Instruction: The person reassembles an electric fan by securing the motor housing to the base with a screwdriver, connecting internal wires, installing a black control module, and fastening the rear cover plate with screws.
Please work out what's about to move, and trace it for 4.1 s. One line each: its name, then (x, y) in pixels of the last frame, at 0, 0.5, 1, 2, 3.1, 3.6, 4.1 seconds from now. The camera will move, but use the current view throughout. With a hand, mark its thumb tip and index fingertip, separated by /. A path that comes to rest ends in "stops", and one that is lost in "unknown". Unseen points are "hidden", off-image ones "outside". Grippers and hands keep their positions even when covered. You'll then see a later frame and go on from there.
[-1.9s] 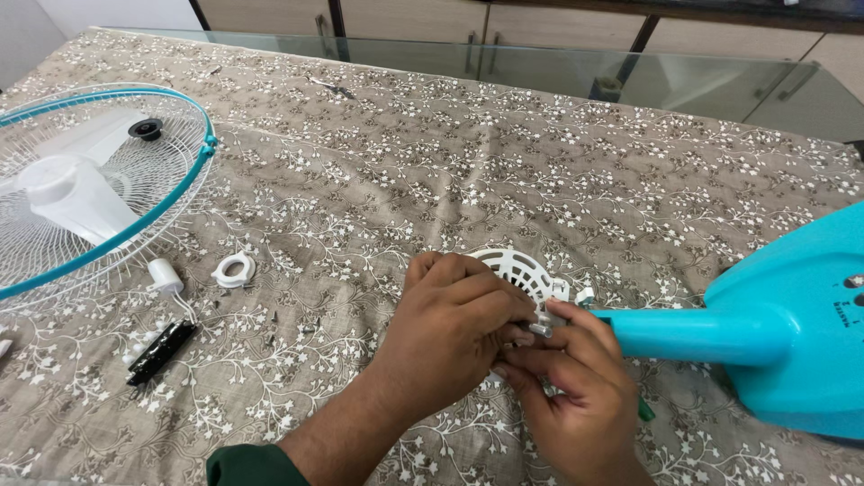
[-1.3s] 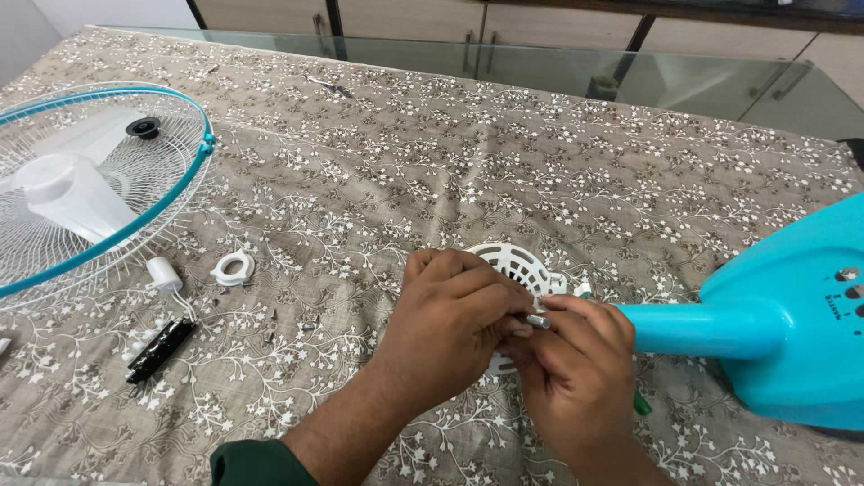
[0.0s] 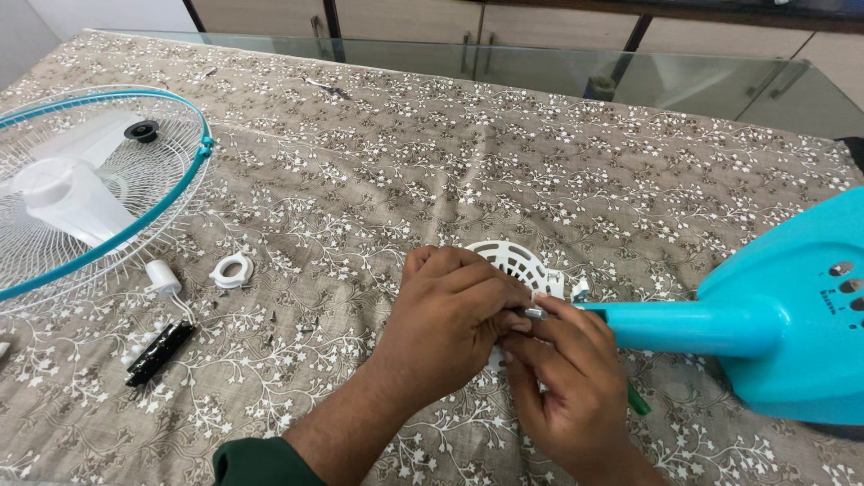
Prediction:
turquoise fan stand with white motor: (686, 328) (697, 335) (696, 344) (697, 352) (694, 341) stops
green-handled screwdriver: (635, 397) (629, 384) (625, 377) (565, 361) (558, 359) (556, 351) (543, 349)
left hand: (524, 319)/(524, 301) (523, 318)/(520, 304) (524, 312)/(517, 299) (520, 310)/(516, 295) (519, 301)/(512, 297) (522, 307)/(514, 299) (519, 298)/(512, 295)
right hand: (508, 353)/(509, 339) (543, 367)/(544, 352) (625, 390)/(637, 372) (566, 360)/(572, 330) (534, 342)/(588, 332) (552, 342)/(602, 333) (532, 344)/(572, 345)

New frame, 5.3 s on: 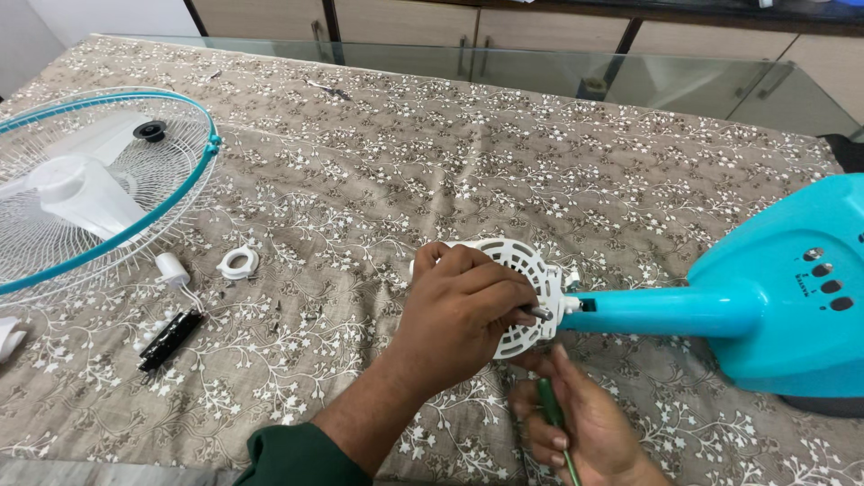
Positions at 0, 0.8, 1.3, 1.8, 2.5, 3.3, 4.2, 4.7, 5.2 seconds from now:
turquoise fan stand with white motor: (671, 312) (628, 205) (617, 191) (635, 214) (631, 218) (635, 210) (631, 210) stops
green-handled screwdriver: (558, 425) (537, 343) (534, 342) (549, 350) (521, 354) (555, 280) (539, 253) (506, 303) (497, 294)
left hand: (538, 314)/(529, 299) (489, 282)/(502, 275) (474, 301)/(491, 289) (476, 320)/(480, 306) (481, 319)/(471, 314) (476, 290)/(494, 310) (484, 294)/(503, 312) stops
right hand: (562, 352)/(512, 364) (514, 262)/(504, 283) (506, 271)/(500, 269) (531, 282)/(531, 292) (518, 344)/(533, 347) (510, 283)/(546, 297) (493, 267)/(533, 272) (497, 309)/(499, 284) (495, 303)/(496, 283)

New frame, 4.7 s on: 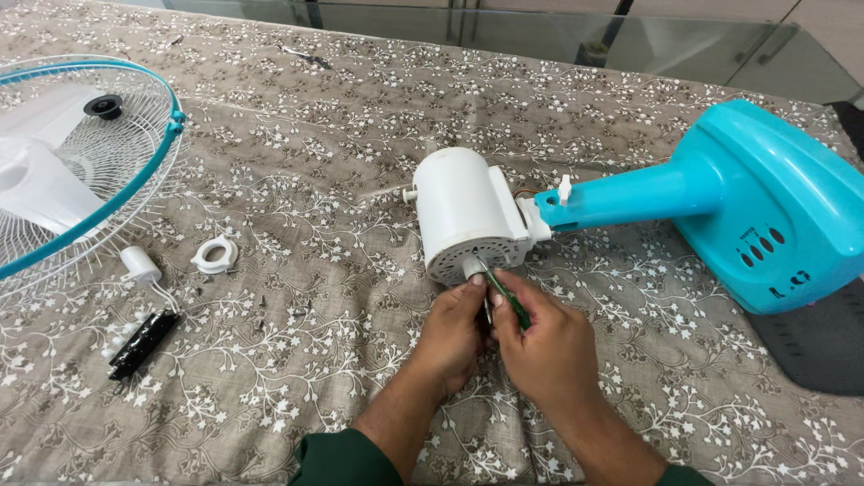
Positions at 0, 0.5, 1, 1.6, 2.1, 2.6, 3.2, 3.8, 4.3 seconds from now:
turquoise fan stand with white motor: (645, 193) (640, 191) (641, 190) (639, 191) (640, 193) (649, 173) (633, 132) (629, 129) (638, 137)
green-handled screwdriver: (508, 296) (498, 286) (492, 276) (490, 272) (507, 293) (526, 295) (523, 220) (546, 219) (531, 207)
left hand: (478, 276)/(499, 298) (480, 280)/(505, 296) (487, 280)/(506, 303) (485, 282)/(499, 306) (487, 287)/(498, 308) (495, 241)/(505, 262) (522, 182)/(478, 144) (536, 167)/(515, 154) (533, 192)/(524, 176)
right hand: (499, 302)/(500, 275) (497, 296)/(497, 274) (492, 277)/(499, 280) (492, 285)/(511, 289) (506, 274)/(499, 291) (532, 307)/(524, 304) (528, 230)/(517, 223) (534, 212)/(535, 193) (532, 223)/(542, 224)

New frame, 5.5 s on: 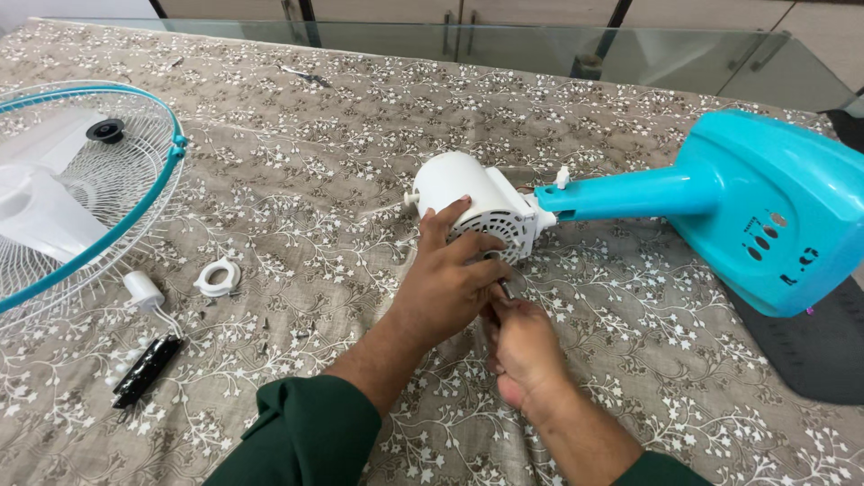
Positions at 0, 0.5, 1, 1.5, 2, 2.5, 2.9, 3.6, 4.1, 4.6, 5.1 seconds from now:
turquoise fan stand with white motor: (643, 193) (646, 222) (644, 236) (631, 225) (573, 177) (533, 167) (505, 151) (479, 175) (477, 206) stops
green-handled screwdriver: (504, 294) (491, 324) (604, 336) (609, 256) (541, 192) (494, 193) (453, 261) (647, 333) (614, 313) (553, 345) (591, 342)
left hand: (495, 291)/(504, 276) (472, 301)/(483, 283) (462, 333)/(472, 307) (468, 270)/(481, 297) (375, 165)/(386, 191) (348, 147)/(356, 172) (357, 162)/(331, 141) (529, 305)/(506, 244) (420, 337)/(425, 294) (387, 381)/(385, 335) (184, 350)/(162, 317)
right hand: (499, 289)/(490, 309) (488, 299)/(484, 315) (595, 295)/(595, 323) (656, 211)/(623, 221) (568, 155)/(552, 153) (513, 157)/(496, 167) (421, 293)/(455, 293) (605, 347)/(638, 363) (611, 324)/(615, 316) (529, 356)/(543, 334) (380, 459)/(383, 431)

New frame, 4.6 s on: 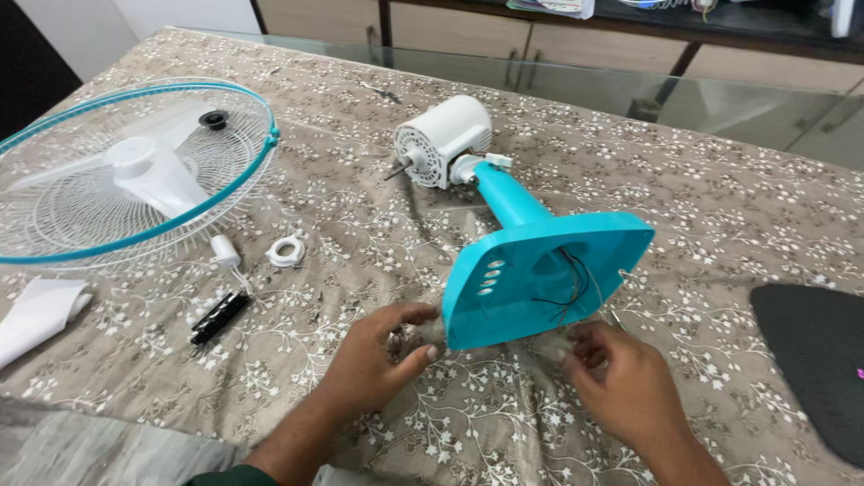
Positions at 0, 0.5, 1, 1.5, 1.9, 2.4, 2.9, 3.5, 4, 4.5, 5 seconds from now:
green-handled screwdriver: (583, 344) (621, 346) stops
white cylindrical capacitor with wires: (224, 251) (224, 251) (312, 319) hidden hidden hidden hidden hidden (475, 425) hidden hidden
left hand: (427, 353)/(430, 312) (252, 303)/(239, 272) (225, 279)/(236, 275) (547, 374)/(556, 364) (560, 354)/(548, 343) (552, 345)/(546, 343) (562, 353)/(562, 355) (562, 349)/(562, 359) (546, 334)/(547, 355) (565, 360)/(547, 353) (540, 355)/(536, 344)
right hand: (558, 354)/(574, 337) (412, 422)/(416, 399) (436, 429)/(433, 398) (602, 310)/(621, 301) (609, 323)/(625, 304) (584, 345)/(574, 323) (587, 346)/(577, 339) (581, 348)/(578, 339) (577, 348)/(576, 340) (561, 371)/(554, 367) (599, 335)/(603, 313)

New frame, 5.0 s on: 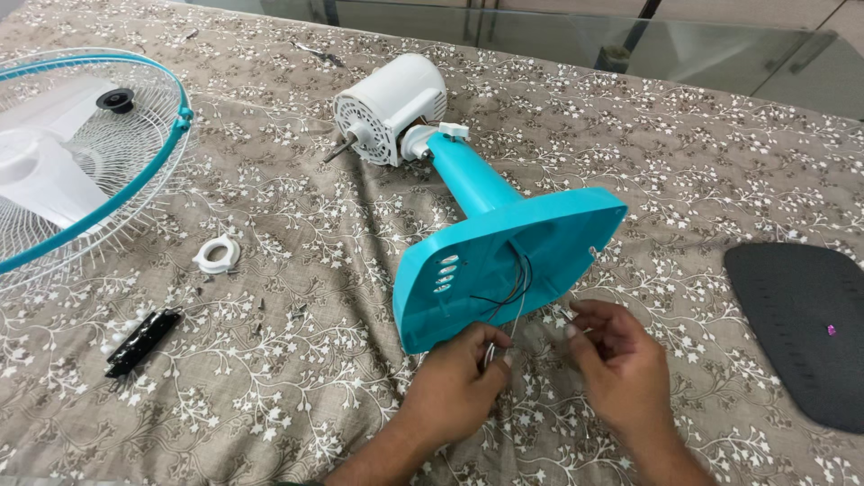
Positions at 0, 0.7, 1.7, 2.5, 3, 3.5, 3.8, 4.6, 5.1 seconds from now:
left hand: (506, 363)/(502, 348) (504, 360)/(501, 357) (532, 338)/(536, 330) (527, 328)/(529, 340) (533, 342)/(535, 337) (530, 337)/(531, 338) (532, 340)/(531, 340) (539, 353)/(537, 352) (541, 350)/(533, 354)
right hand: (569, 332)/(573, 307) (534, 352)/(526, 335) (542, 332)/(548, 330) (538, 337)/(541, 328) (544, 339)/(547, 328) (538, 342)/(544, 326) (545, 340)/(540, 328) (546, 349)/(550, 345) (552, 354)/(556, 345)

